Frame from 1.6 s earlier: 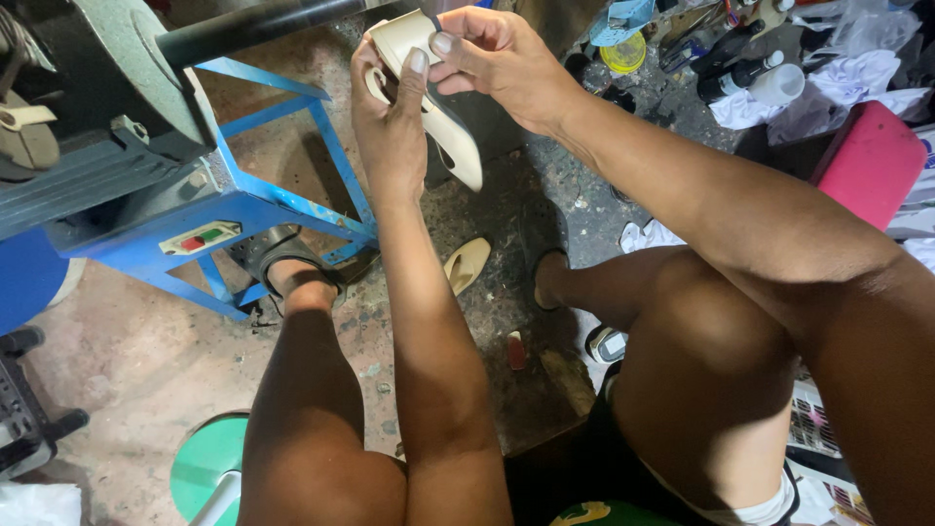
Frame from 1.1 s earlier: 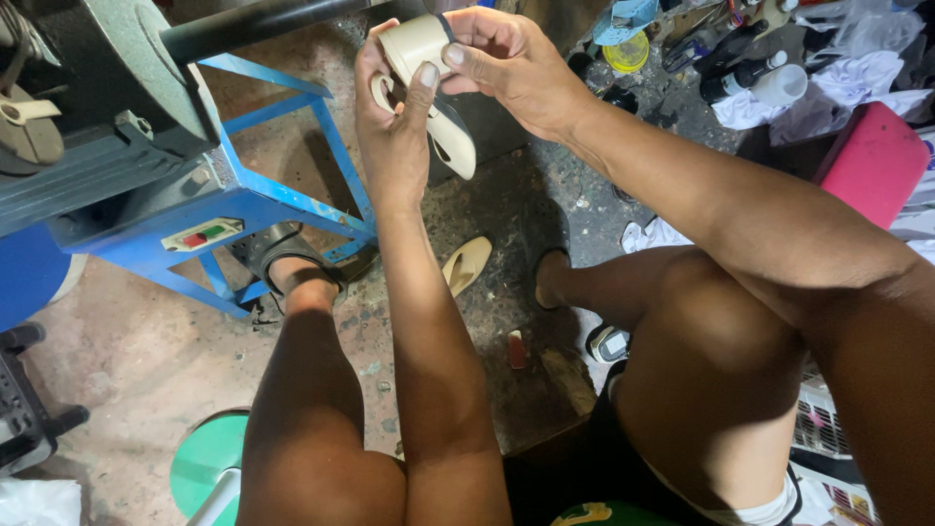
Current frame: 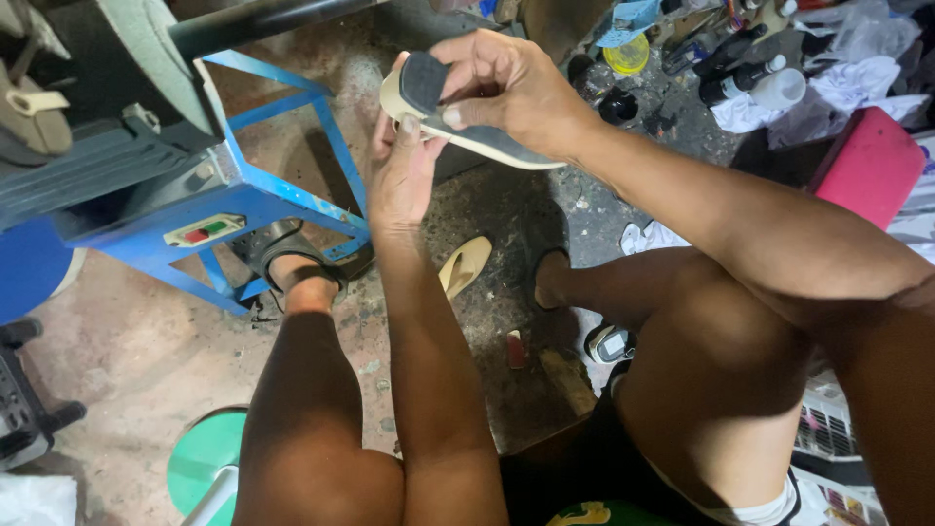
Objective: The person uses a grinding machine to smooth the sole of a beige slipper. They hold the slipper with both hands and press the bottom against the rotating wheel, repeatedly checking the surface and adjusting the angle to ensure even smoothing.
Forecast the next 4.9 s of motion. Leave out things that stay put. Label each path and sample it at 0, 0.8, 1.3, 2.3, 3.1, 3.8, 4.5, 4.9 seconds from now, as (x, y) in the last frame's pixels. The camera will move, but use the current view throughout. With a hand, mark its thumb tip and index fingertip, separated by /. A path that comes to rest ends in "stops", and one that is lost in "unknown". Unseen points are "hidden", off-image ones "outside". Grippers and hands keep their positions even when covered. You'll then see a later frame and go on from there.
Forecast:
beige slingback shoe with block heel: (456, 129) (439, 91) (433, 96) (433, 82) (433, 77) (420, 67) (411, 53) (413, 51)
left hand: (415, 116)/(402, 62) (453, 119)/(421, 59) (442, 89)/(402, 48) (436, 61)/(397, 26) (440, 75)/(400, 27) (438, 92)/(370, 33) (385, 58)/(393, 44) (385, 53)/(394, 38)
right hand: (449, 117)/(433, 65) (465, 66)/(445, 62) (458, 81)/(432, 51) (451, 51)/(434, 38) (458, 63)/(442, 38) (461, 72)/(437, 48) (442, 50)/(422, 41) (445, 44)/(426, 40)

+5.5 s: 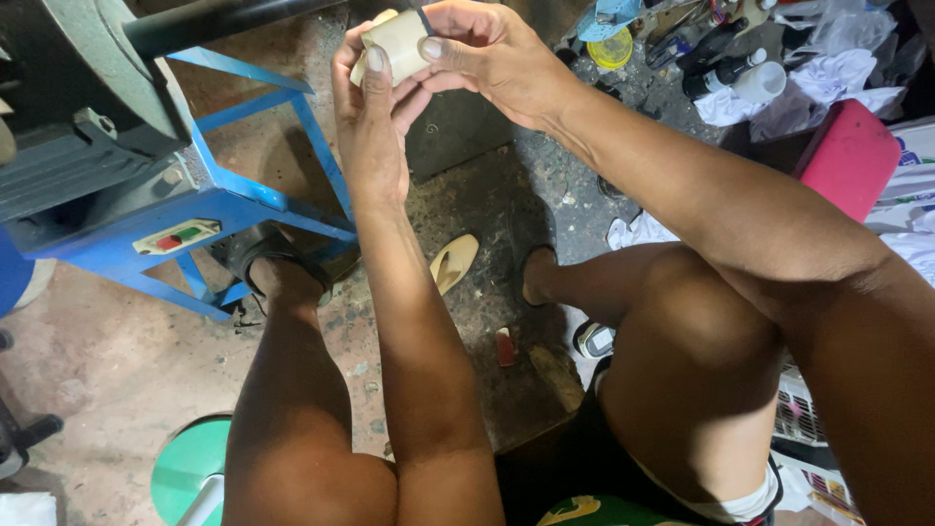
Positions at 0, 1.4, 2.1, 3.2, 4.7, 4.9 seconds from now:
left hand: (365, 57)/(372, 32) (371, 57)/(368, 26) (368, 57)/(337, 20) stops

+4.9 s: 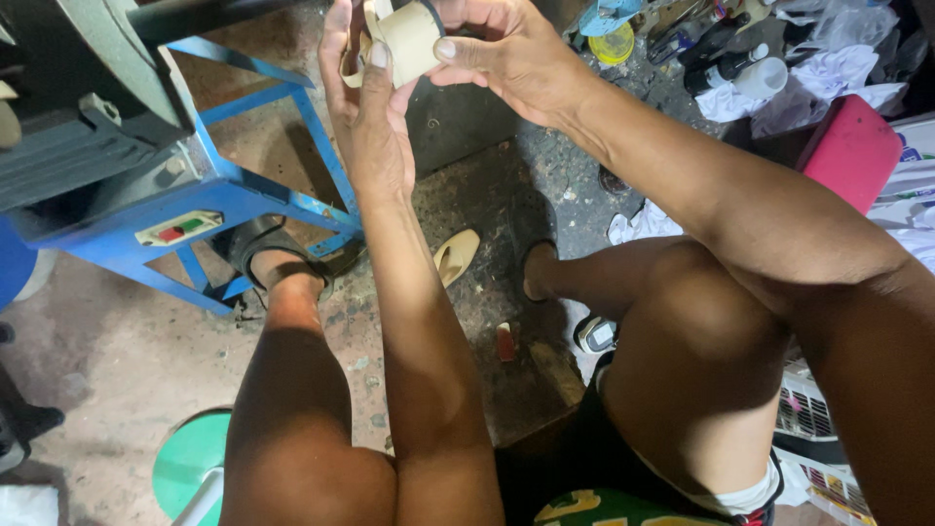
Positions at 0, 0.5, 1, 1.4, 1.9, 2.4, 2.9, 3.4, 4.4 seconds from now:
beige slingback shoe with block heel: (397, 39) (393, 64) (382, 61) (383, 39) (387, 33) (396, 37) (402, 40) (407, 82) (410, 86)
left hand: (379, 57)/(340, 9) (417, 93)/(357, 34) (396, 81)/(343, 30) (358, 46)/(339, 14) (361, 37)/(341, 3) (369, 44)/(344, 5) (374, 50)/(342, 12) (405, 112)/(367, 44) (419, 124)/(374, 45)
right hand: (442, 46)/(422, 20) (444, 43)/(428, 49) (445, 66)/(418, 45) (423, 41)/(404, 29) (429, 28)/(413, 21) (437, 35)/(422, 29) (444, 41)/(428, 32) (470, 67)/(452, 73) (456, 72)/(451, 86)

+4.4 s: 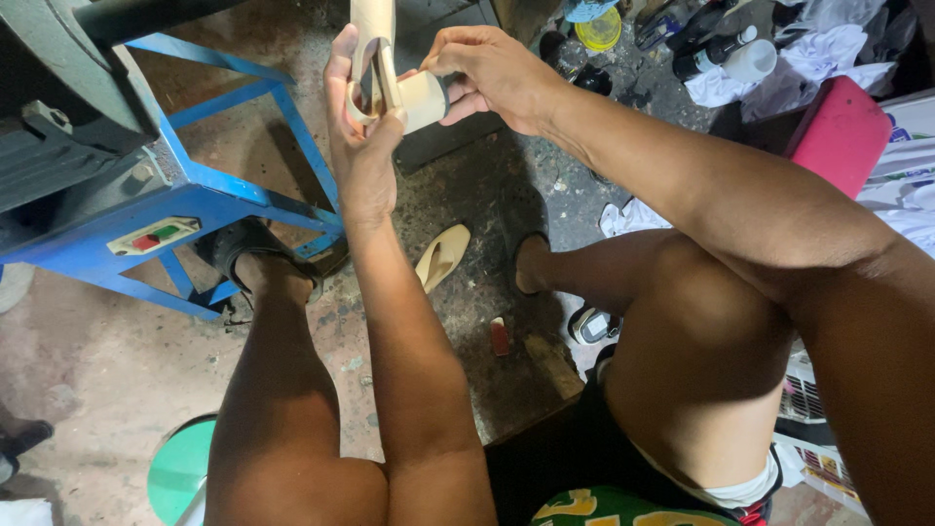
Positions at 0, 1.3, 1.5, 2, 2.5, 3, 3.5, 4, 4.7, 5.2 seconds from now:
beige slingback shoe with block heel: (386, 76) (425, 159) (424, 156) (427, 150) (367, 74) (351, 34) (345, 20) (351, 21) (355, 20) (359, 19)
left hand: (397, 116)/(347, 35) (340, 74)/(388, 101) (336, 73)/(384, 93) (339, 76)/(384, 76) (381, 78)/(347, 49) (382, 38)/(321, 14) (374, 18)/outside (381, 20)/outside (389, 30)/outside (400, 56)/(327, 3)
right hand: (434, 60)/(429, 75) (415, 114)/(408, 96) (419, 119)/(394, 76) (426, 107)/(400, 74) (423, 68)/(400, 46) (397, 28)/(376, 27) (393, 8)/(374, 15) (400, 11)/(382, 16) (403, 16)/(380, 10) (412, 29)/(386, 2)

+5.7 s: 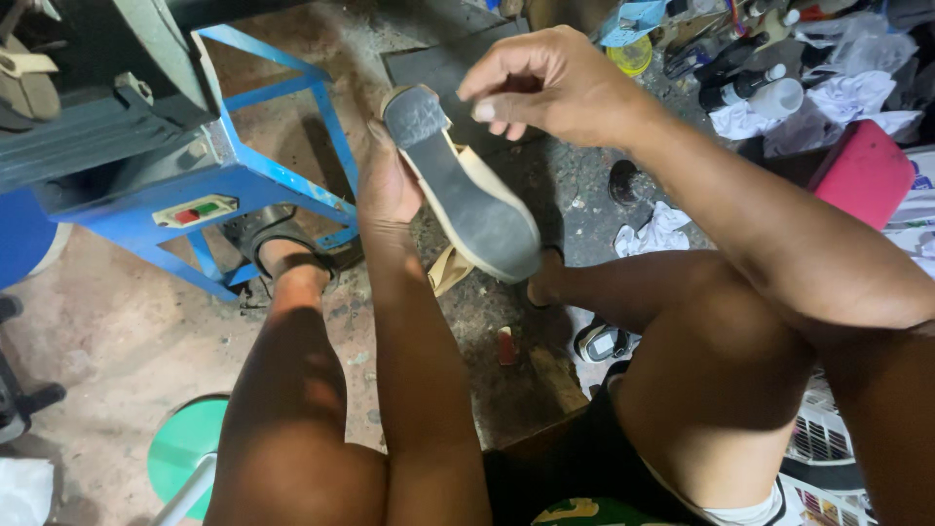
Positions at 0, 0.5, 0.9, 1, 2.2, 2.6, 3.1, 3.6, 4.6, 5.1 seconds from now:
beige slingback shoe with block heel: (454, 183) (453, 190) (450, 191) (450, 184) (451, 127) (464, 131) (471, 101) (477, 98) (476, 98) (483, 109)
left hand: (370, 126)/(418, 94) (379, 113)/(433, 106) (375, 113)/(429, 107) (370, 115)/(421, 100) (425, 69)/(419, 82) (407, 45)/(414, 96) (376, 4)/(426, 76) outside/(424, 80) outside/(431, 72) (385, 5)/(437, 62)
right hand: (483, 110)/(463, 96) (467, 123)/(441, 94) (471, 119)/(436, 97) (469, 122)/(436, 94) (462, 97)/(448, 39) (449, 64)/(429, 38) (447, 31)/(428, 39) (453, 23)/(433, 33) stops

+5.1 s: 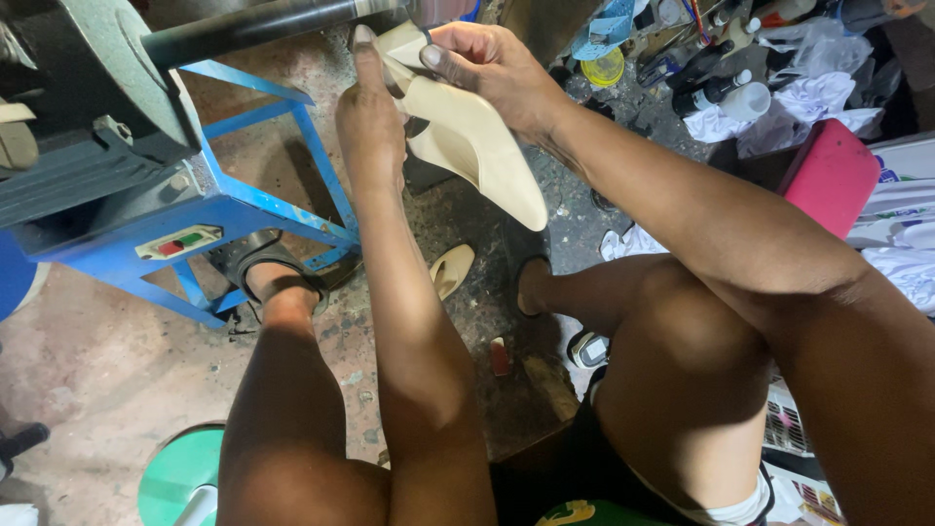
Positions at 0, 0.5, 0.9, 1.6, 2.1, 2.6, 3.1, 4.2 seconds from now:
beige slingback shoe with block heel: (459, 129) (451, 140) (445, 135) (445, 131) (439, 133) (432, 177) (441, 187) (449, 186)
left hand: (360, 35)/(413, 86) (374, 47)/(407, 82) (371, 47)/(399, 72) (372, 42)/(397, 59) (381, 53)/(403, 67) (345, 90)/(401, 90) (374, 90)/(439, 127) (390, 97)/(434, 105)
right hand: (429, 54)/(413, 62) (443, 70)/(424, 56) (430, 60)/(424, 69) (435, 54)/(428, 57) (442, 62)/(427, 53) (442, 142)/(423, 115) (467, 110)/(439, 98) (454, 139)/(430, 123)

